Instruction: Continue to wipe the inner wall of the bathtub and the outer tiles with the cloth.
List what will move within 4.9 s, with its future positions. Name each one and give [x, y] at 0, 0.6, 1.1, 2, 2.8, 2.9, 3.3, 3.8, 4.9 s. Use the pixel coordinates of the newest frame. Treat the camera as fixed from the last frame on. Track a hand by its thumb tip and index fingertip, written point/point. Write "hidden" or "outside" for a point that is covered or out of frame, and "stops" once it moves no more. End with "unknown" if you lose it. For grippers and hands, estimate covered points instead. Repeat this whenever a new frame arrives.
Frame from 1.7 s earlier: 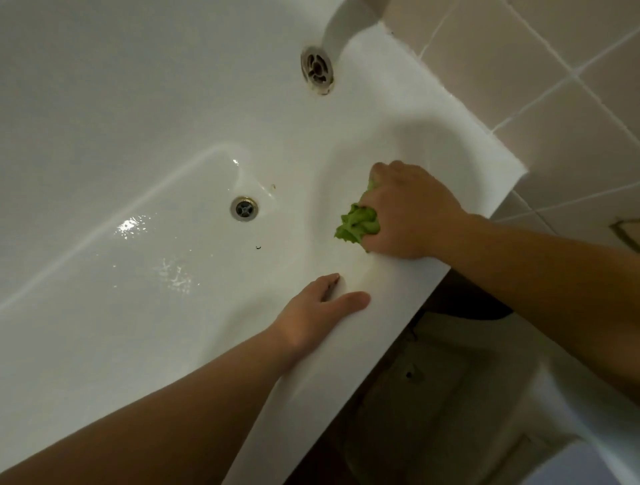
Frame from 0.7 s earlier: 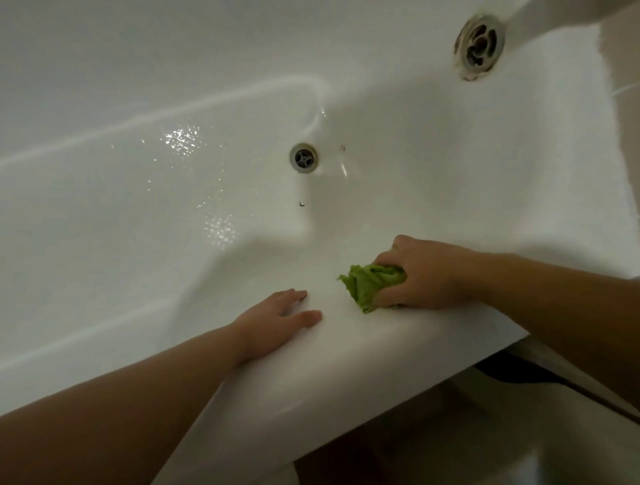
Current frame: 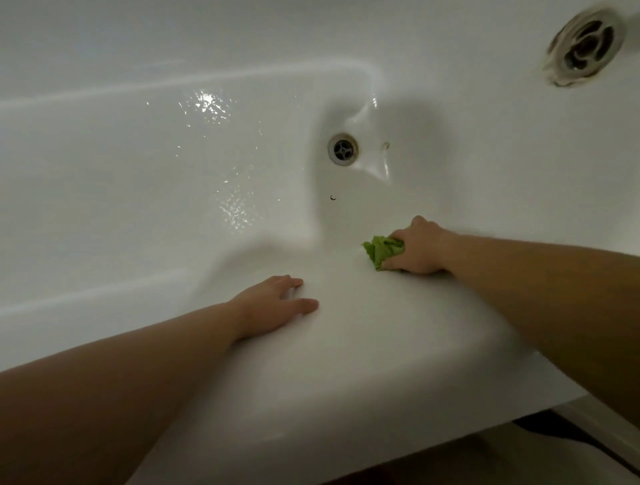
green cleaning cloth: [383, 251] [321, 247] [334, 250] [361, 303] [206, 336] [200, 360] [220, 303] [228, 274] [115, 350]
left hand: [314, 300]/[301, 278] [306, 294]/[294, 271] [260, 306]/[249, 282] [220, 334]/[221, 322] [159, 335]/[168, 327] [156, 335]/[165, 324] [148, 329]/[155, 314] [153, 313]/[156, 293] [87, 346]/[97, 330]
right hand: [376, 265]/[386, 238] [315, 264]/[320, 233] [327, 266]/[334, 236] [365, 325]/[363, 300] [200, 357]/[222, 309] [194, 389]/[208, 333] [210, 322]/[233, 287] [217, 291]/[236, 256] [106, 372]/[132, 330]

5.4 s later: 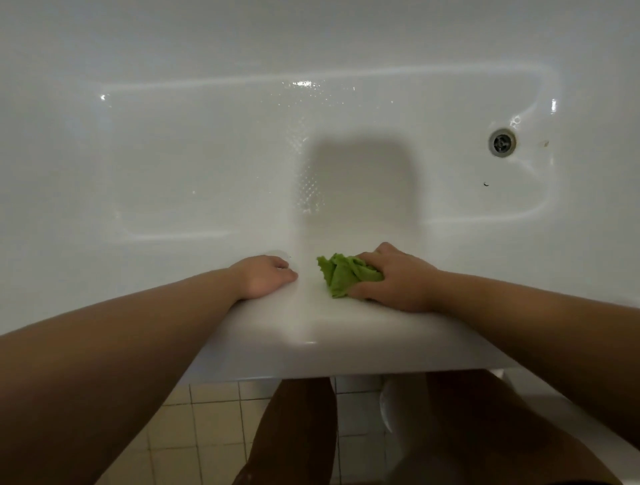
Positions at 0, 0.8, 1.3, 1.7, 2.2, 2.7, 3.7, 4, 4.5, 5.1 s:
green cleaning cloth: [347, 274] [330, 276] [323, 262] [304, 255] [267, 248] [264, 249] [193, 278] [226, 279] [219, 261] [230, 241]
left hand: [295, 272]/[288, 264] [265, 267]/[263, 259] [266, 262]/[265, 253] [266, 259]/[264, 247] [250, 256]/[250, 246] [209, 264]/[207, 255] [167, 274]/[169, 269] [151, 275]/[155, 266] [151, 268]/[156, 259] [145, 264]/[152, 251]
right hand: [349, 289]/[347, 264] [328, 295]/[325, 270] [323, 276]/[320, 254] [305, 268]/[306, 248] [264, 259]/[271, 235] [259, 261]/[269, 240] [191, 298]/[197, 285] [226, 298]/[225, 287] [213, 275]/[220, 261] [224, 254]/[237, 230]

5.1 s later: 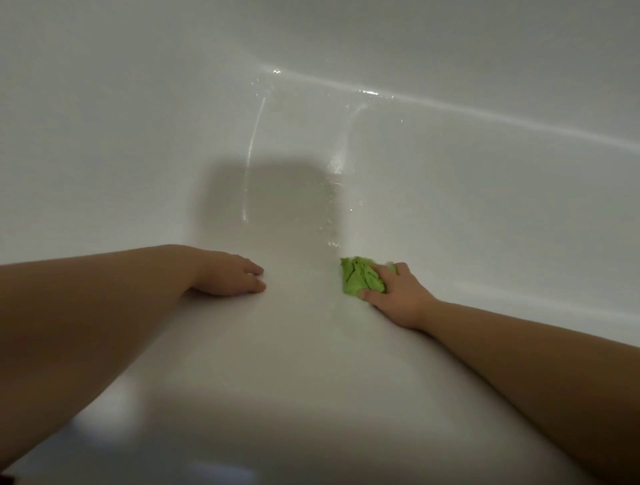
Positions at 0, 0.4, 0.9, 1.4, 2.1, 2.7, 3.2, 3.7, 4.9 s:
green cleaning cloth: [363, 276] [328, 285] [328, 283] [316, 310] [280, 305] [164, 295] [250, 257] [223, 242] [48, 288]
left hand: [265, 282]/[262, 265] [244, 276]/[241, 259] [246, 282]/[242, 267] [203, 282]/[206, 263] [172, 270]/[184, 267] [158, 248]/[174, 240] [159, 236]/[179, 224] [153, 215]/[174, 199] outside
right hand: [359, 292]/[368, 264] [329, 301]/[328, 279] [328, 299]/[329, 287] [320, 332]/[317, 320] [276, 332]/[275, 333] [165, 321]/[168, 309] [239, 270]/[258, 252] [216, 258]/[218, 242] [41, 331]/[66, 321]

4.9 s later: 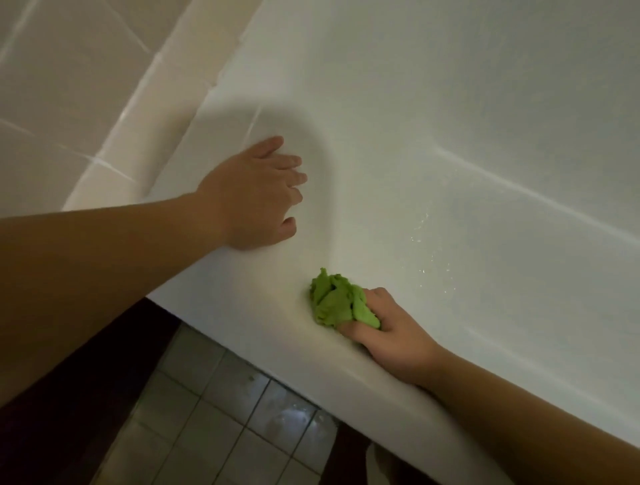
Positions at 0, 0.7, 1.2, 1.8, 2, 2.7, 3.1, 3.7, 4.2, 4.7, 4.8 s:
green cleaning cloth: [339, 300] [300, 268] [290, 222] [275, 162] [295, 180] [333, 174] [362, 197] [359, 209] [345, 178] [362, 160] [370, 151]
left hand: [298, 218]/[298, 195] [243, 159]/[248, 100] [233, 126]/[249, 88] [248, 97]/[268, 60] [256, 93]/[277, 51] [285, 98]/[301, 24] [298, 86]/[318, 18] [303, 81]/[321, 19] [306, 77]/[323, 17] [307, 74]/[321, 15] [308, 72]/[322, 16]
right hand: [338, 328]/[341, 325] [294, 288]/[297, 283] [271, 232]/[291, 205] [245, 178]/[290, 150] [277, 186]/[282, 180] [318, 174]/[327, 172] [348, 192]/[357, 210] [343, 209]/[347, 219] [330, 180]/[334, 182] [348, 159]/[373, 152] [358, 147]/[381, 145]

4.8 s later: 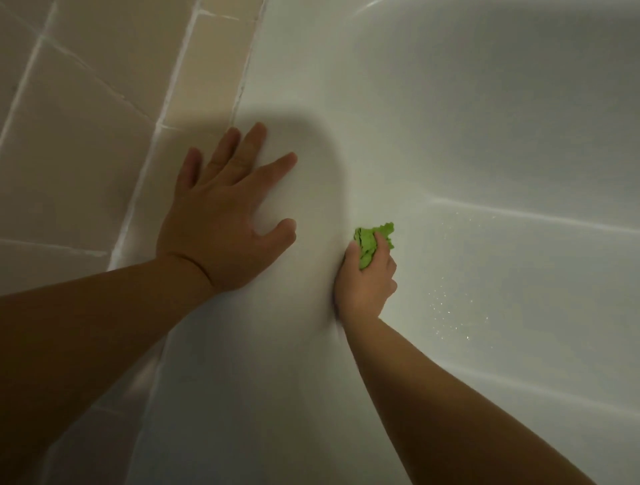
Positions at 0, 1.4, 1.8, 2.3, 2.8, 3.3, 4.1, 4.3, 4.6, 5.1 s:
green cleaning cloth: [371, 243] [331, 197] [340, 171] [351, 112] [359, 74] [356, 75] [407, 130] [390, 170] [418, 164] [407, 175]
left hand: [290, 219]/[288, 152] [268, 184]/[292, 131] [271, 173]/[291, 118] [282, 160]/[294, 105] [288, 127]/[303, 71] [300, 92]/[314, 37] [317, 70]/[333, 14] [323, 67]/[339, 12] [327, 62]/[346, 6] [332, 53]/outside
right hand: [358, 244]/[381, 230] [303, 207]/[318, 188] [324, 182]/[332, 161] [333, 127]/[344, 102] [337, 92]/[354, 67] [330, 92]/[351, 62] [394, 132]/[413, 123] [379, 177]/[393, 161] [406, 165]/[420, 158] [397, 178]/[409, 167]

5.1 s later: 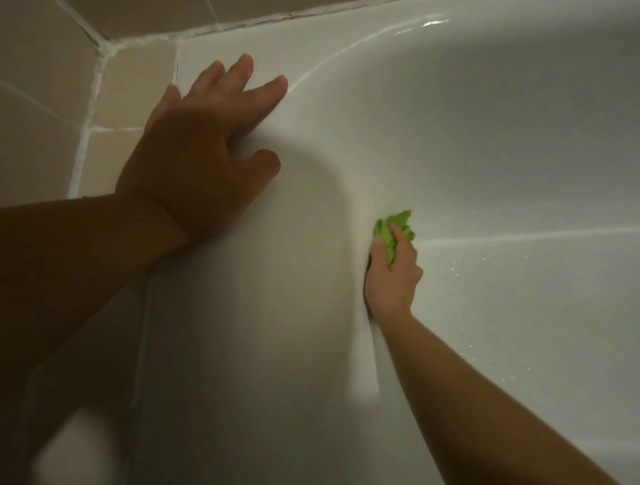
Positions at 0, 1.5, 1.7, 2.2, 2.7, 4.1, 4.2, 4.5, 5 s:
green cleaning cloth: [393, 233] [276, 320] [299, 295] [348, 64] [362, 99] [437, 94] [452, 89] [445, 91] [490, 58]
left hand: [269, 145]/[277, 73] [202, 216]/[210, 174] [208, 231]/[207, 190] [251, 165]/[236, 112] [274, 105]/[270, 56] [350, 78]/outside [350, 77]/outside [358, 74]/[380, 1] [352, 89]/[367, 6]
right hand: [383, 240]/[392, 223] [241, 364]/[263, 297] [273, 328]/[282, 274] [308, 107]/[323, 49] [316, 127]/[365, 63] [402, 109]/[475, 59] [414, 99]/[488, 62] [410, 94]/[484, 67] [454, 57]/[538, 33]

